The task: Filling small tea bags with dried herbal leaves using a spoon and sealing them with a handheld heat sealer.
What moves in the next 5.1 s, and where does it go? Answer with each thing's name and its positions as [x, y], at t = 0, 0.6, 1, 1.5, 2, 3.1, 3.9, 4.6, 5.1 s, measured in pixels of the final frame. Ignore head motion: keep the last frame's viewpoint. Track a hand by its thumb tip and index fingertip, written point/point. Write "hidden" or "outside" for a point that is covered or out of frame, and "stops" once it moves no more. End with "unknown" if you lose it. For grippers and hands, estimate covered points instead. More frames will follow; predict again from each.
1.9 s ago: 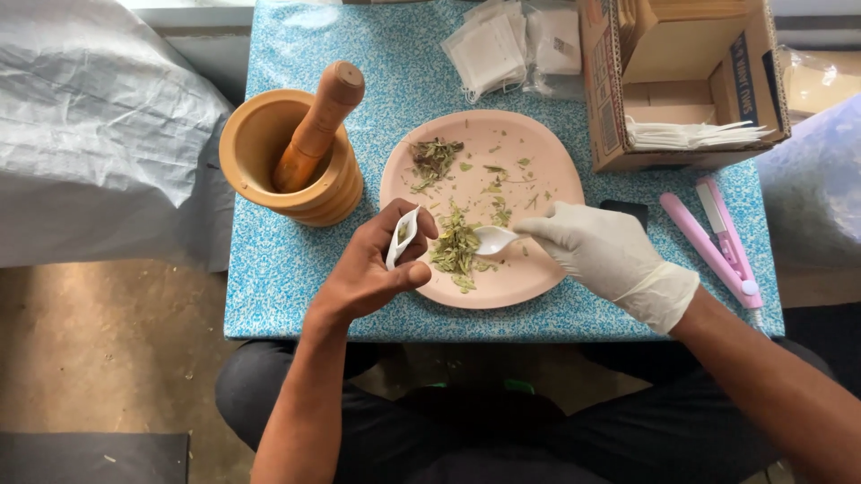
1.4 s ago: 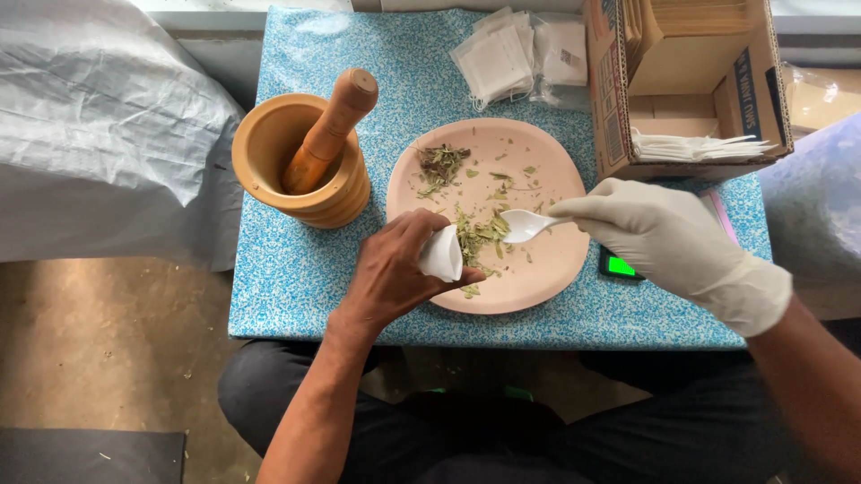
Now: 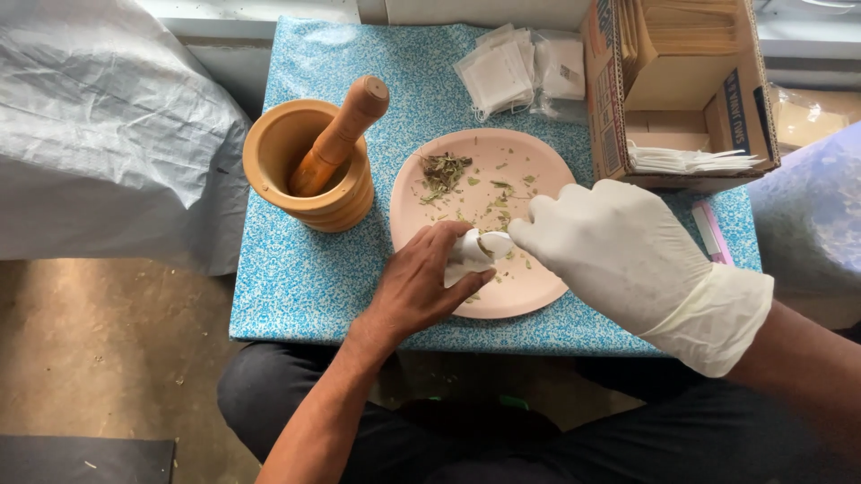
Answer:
small white tea bag: [468, 253] [461, 250] [463, 249] [473, 255] [481, 254] [470, 241] [401, 216] [426, 230] [446, 240]
white plastic spoon: [503, 242] [506, 228] [499, 227] [511, 218] [511, 223] [509, 213] [500, 185] [513, 218] [541, 229]
left hand: [488, 274]/[470, 229] [486, 267]/[462, 229] [482, 272]/[456, 224] [472, 279]/[481, 218] [484, 287]/[493, 228] [449, 244]/[497, 240] [370, 208]/[431, 217] [400, 220]/[445, 236] [448, 254]/[453, 232]
right hand: [562, 224]/[549, 245] [571, 208]/[557, 229] [579, 205]/[552, 223] [554, 200]/[535, 205] [572, 207]/[532, 210] [573, 190]/[541, 197] [534, 182]/[525, 183] [545, 215]/[527, 210] [594, 219]/[562, 215]

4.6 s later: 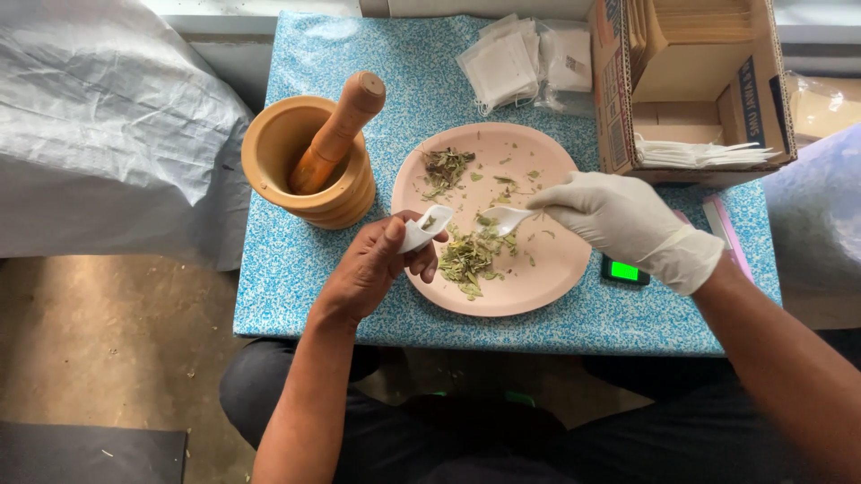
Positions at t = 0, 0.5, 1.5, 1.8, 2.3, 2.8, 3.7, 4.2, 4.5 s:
small white tea bag: [425, 229] [446, 239] [472, 242] [458, 240] [471, 222] [495, 230] [504, 226] stops
white plastic spoon: [515, 215] [542, 227] [510, 207] [498, 200] [524, 247] hidden hidden hidden [522, 253]
left hand: [399, 220]/[446, 234] [447, 254]/[453, 231] [476, 273]/[477, 218] [463, 263]/[466, 223] [451, 241]/[452, 208] [469, 246]/[472, 226] [489, 239]/[487, 229] [482, 234]/[479, 224] [476, 233]/[474, 222]
right hand: [548, 212]/[530, 207] [596, 217]/[564, 213] [550, 192]/[544, 225] [578, 171]/[546, 174] [556, 257]/[545, 244] [509, 250]/[516, 233] [514, 236]/[513, 227] stops

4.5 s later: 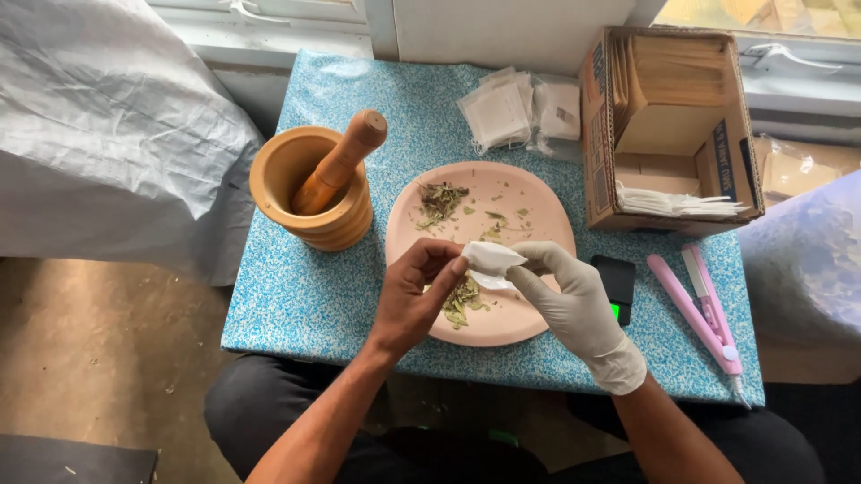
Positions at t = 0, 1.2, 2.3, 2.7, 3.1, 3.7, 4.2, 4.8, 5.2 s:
small white tea bag: [491, 259] [486, 307] [462, 284] [488, 365] [489, 370] [593, 295] [632, 272] [625, 282] [627, 284]
left hand: [465, 263]/[465, 253] [483, 318]/[499, 263] [458, 290]/[458, 251] [493, 358]/[518, 292] [506, 362]/[528, 292] [479, 316]/[499, 254] [424, 271]/[429, 212] [427, 277]/[429, 215] [413, 273]/[416, 210]
right hand: [502, 266]/[500, 255] [510, 314]/[512, 260] [673, 319]/[661, 301] [501, 435]/[505, 378] [493, 384]/[499, 347] [612, 314]/[616, 302] [645, 278]/[656, 274] [625, 304]/[642, 277] [694, 306]/[726, 268]

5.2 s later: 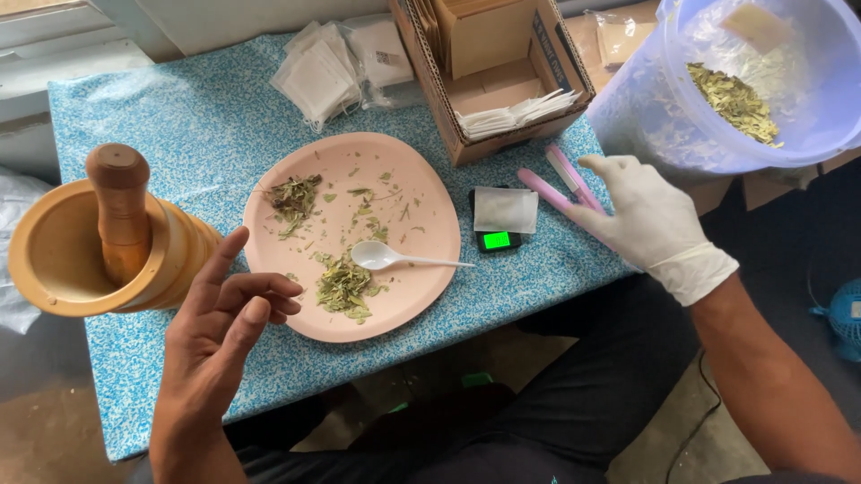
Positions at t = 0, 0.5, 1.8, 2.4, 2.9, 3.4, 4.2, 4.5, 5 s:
small white tea bag: [504, 210] [504, 210] [505, 208] [506, 207] [506, 207] [506, 206] [332, 269] [298, 285] [301, 284]
left hand: [260, 305]/[241, 232] [260, 301]/[238, 230] [257, 307]/[247, 239] [258, 308]/[246, 240] [257, 309]/[248, 241] [263, 310]/[255, 242] [361, 317]/[299, 245] [325, 306]/[277, 247] [323, 301]/[292, 256]
right hand: [565, 207]/[582, 159] [576, 205]/[578, 201] [538, 216]/[545, 201] [572, 183]/[579, 179] [552, 217]/[553, 234] [535, 209]/[539, 228] [360, 276]/[367, 276] [317, 298]/[335, 296] [342, 281]/[323, 270]

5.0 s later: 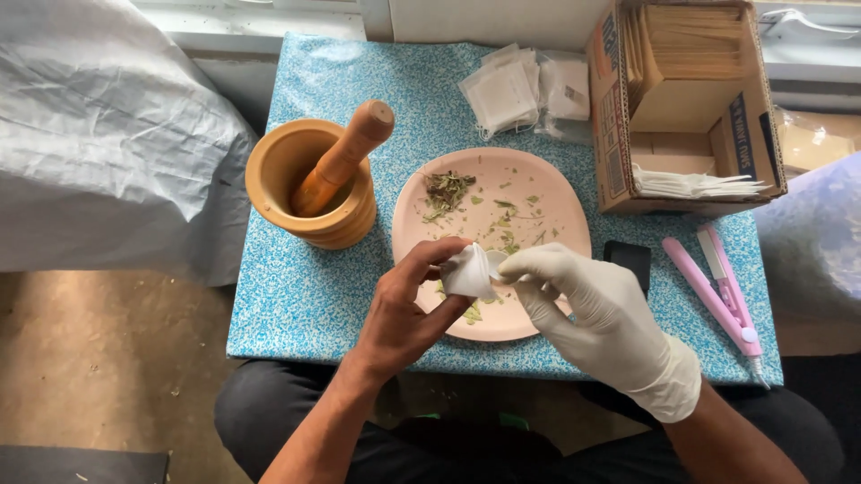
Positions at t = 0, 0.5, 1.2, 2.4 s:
small white tea bag: [470, 273] [479, 290] [425, 248] [397, 243]
white plastic spoon: [502, 266] [502, 266] [502, 266] [512, 252]
left hand: [468, 294]/[465, 245] [488, 319]/[492, 269] [420, 268]/[436, 241] [382, 254]/[409, 232]
right hand: [518, 285]/[509, 268] [502, 288]/[498, 273] [567, 261]/[562, 248] [530, 245]/[525, 249]

